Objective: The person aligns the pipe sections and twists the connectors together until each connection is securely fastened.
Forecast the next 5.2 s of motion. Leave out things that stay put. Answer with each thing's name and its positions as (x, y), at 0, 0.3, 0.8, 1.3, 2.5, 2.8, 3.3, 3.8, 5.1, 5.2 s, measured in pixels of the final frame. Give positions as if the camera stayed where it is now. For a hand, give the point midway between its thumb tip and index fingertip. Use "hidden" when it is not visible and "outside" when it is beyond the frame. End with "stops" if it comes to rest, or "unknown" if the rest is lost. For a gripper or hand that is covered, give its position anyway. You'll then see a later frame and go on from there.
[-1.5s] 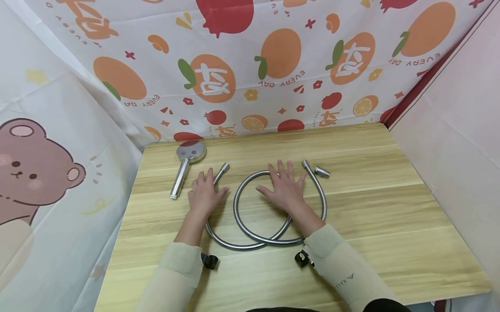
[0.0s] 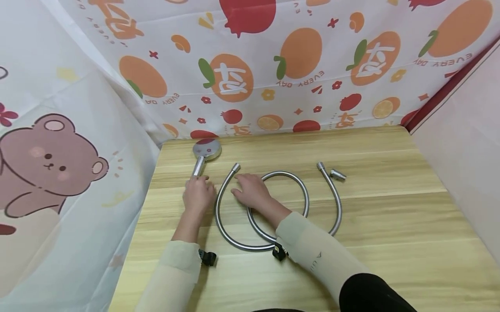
chrome shower head: (202, 160) (202, 160) (207, 160) (215, 160) (212, 164) (207, 164) (198, 158) (198, 156) (202, 159) (202, 159)
flexible metal shower hose: (279, 173) (279, 173) (283, 176) (299, 176) (306, 173) stops
left hand: (196, 181) (186, 179) (192, 185) (200, 181) (213, 182) (210, 180) (204, 173) (202, 169) (204, 176) (204, 175)
right hand: (220, 183) (214, 182) (214, 187) (221, 191) (229, 190) (230, 186) (223, 191) (216, 193) (210, 198) (211, 198)

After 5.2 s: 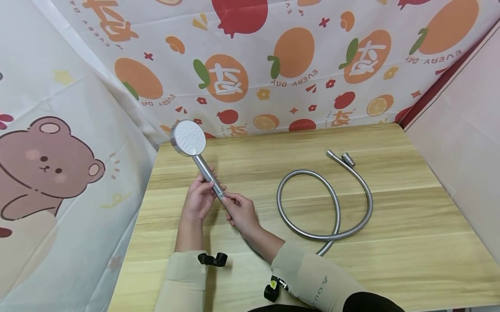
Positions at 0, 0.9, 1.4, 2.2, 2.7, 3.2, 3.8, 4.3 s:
chrome shower head: (198, 159) (203, 154) (204, 155) (211, 155) stops

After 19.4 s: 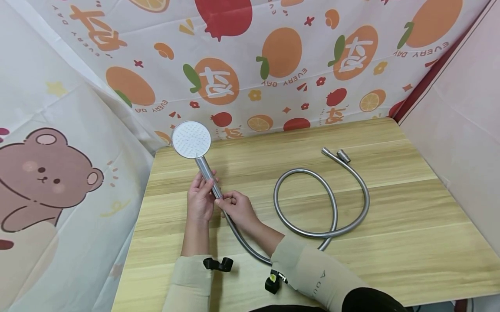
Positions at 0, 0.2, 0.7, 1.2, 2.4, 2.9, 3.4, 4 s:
chrome shower head: (201, 160) (202, 160) (202, 159) (199, 158) (201, 160) (191, 165) (182, 169) (179, 170)
flexible metal shower hose: (300, 171) (300, 171) (300, 171) (298, 169) (299, 169) (295, 166) (283, 162) (279, 161)
left hand: (196, 173) (197, 173) (196, 172) (195, 170) (196, 171) (184, 175) (173, 177) (169, 178)
right hand: (204, 200) (203, 201) (204, 201) (203, 197) (204, 200) (203, 224) (210, 233) (214, 232)

